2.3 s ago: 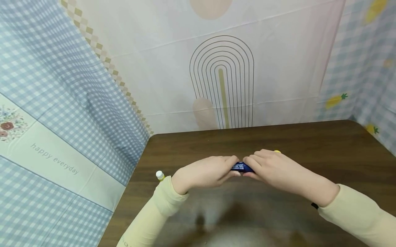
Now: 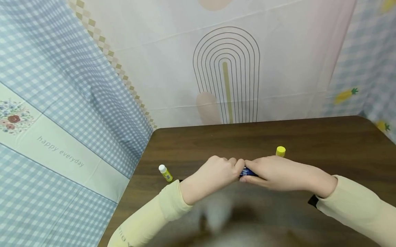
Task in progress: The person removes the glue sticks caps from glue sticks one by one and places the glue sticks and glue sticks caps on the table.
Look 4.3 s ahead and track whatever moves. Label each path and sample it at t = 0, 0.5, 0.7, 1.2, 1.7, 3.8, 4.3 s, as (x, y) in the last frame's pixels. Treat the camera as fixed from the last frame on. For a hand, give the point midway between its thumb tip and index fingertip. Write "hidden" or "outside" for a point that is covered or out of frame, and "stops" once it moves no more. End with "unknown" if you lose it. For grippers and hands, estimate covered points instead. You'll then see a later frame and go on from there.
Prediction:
dark blue glue stick: (243, 172) (241, 174) (241, 174) (237, 173) (244, 178) hidden (220, 156)
dark blue cap: (251, 172) (248, 175) (248, 175) (246, 175) (252, 179) hidden (274, 151)
left hand: (236, 168) (239, 180) (238, 181) (238, 180) (240, 178) unknown

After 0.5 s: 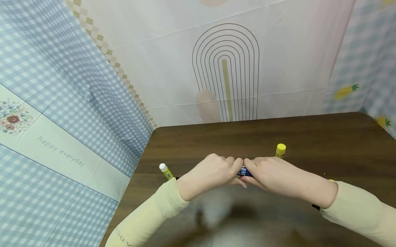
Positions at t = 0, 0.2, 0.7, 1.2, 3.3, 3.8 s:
dark blue glue stick: (241, 172) (241, 172) (237, 170) (244, 176) hidden (221, 154)
dark blue cap: (249, 173) (249, 173) (246, 173) (253, 176) hidden (274, 148)
right hand: (247, 175) (248, 175) (247, 172) (251, 183) unknown

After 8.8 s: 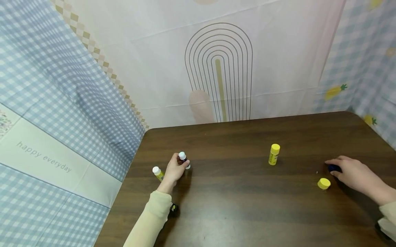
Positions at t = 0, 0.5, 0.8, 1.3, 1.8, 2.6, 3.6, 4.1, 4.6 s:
yellow glue stick: (273, 156) (273, 156) (273, 156) (273, 156) (274, 156) (274, 158) (264, 130) (244, 118) (233, 124)
yellow cap: (275, 148) (275, 148) (275, 148) (275, 148) (276, 148) (275, 150) (264, 119) (253, 112) (245, 123)
left hand: (188, 160) (188, 144) (199, 138) (247, 145) (277, 155) (280, 160) (272, 129) (249, 120) (237, 125)

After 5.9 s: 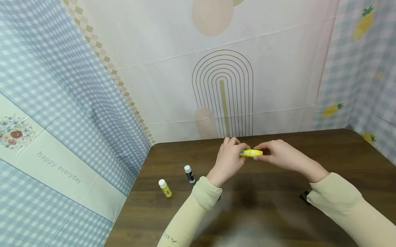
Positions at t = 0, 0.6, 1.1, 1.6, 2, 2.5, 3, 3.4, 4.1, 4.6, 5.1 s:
yellow glue stick: (247, 153) (249, 155) (249, 156) (251, 157) (248, 156) (250, 160) (248, 160) (250, 159) (249, 158) stops
yellow cap: (259, 153) (261, 155) (261, 156) (262, 158) (261, 155) (263, 160) stops
left hand: (248, 154) (250, 156) (250, 157) (251, 156) (251, 158) (252, 161) (253, 163) (253, 161) (250, 160) stops
right hand: (254, 156) (257, 159) (258, 158) (259, 163) (260, 157) (259, 164) (261, 162) (261, 163) (263, 159) (263, 159) (261, 162)

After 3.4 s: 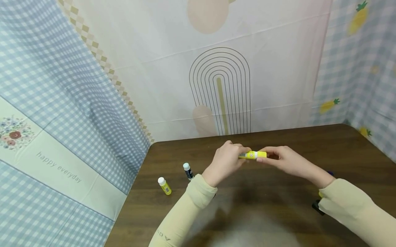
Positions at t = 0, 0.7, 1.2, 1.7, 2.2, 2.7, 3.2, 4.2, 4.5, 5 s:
yellow glue stick: (248, 155) (247, 155) (245, 155) (246, 157) (245, 158) (241, 159) (242, 161) (221, 160) (205, 170) (192, 186)
yellow cap: (262, 155) (260, 155) (259, 155) (261, 157) (261, 157) (288, 160) (305, 174) (307, 178) stops
left hand: (251, 157) (248, 157) (247, 157) (246, 159) (246, 160) (241, 161) (243, 163) (225, 165) (211, 174) (199, 188)
right hand: (259, 158) (261, 155) (260, 155) (258, 158) (260, 159) (285, 161) (302, 175) stops

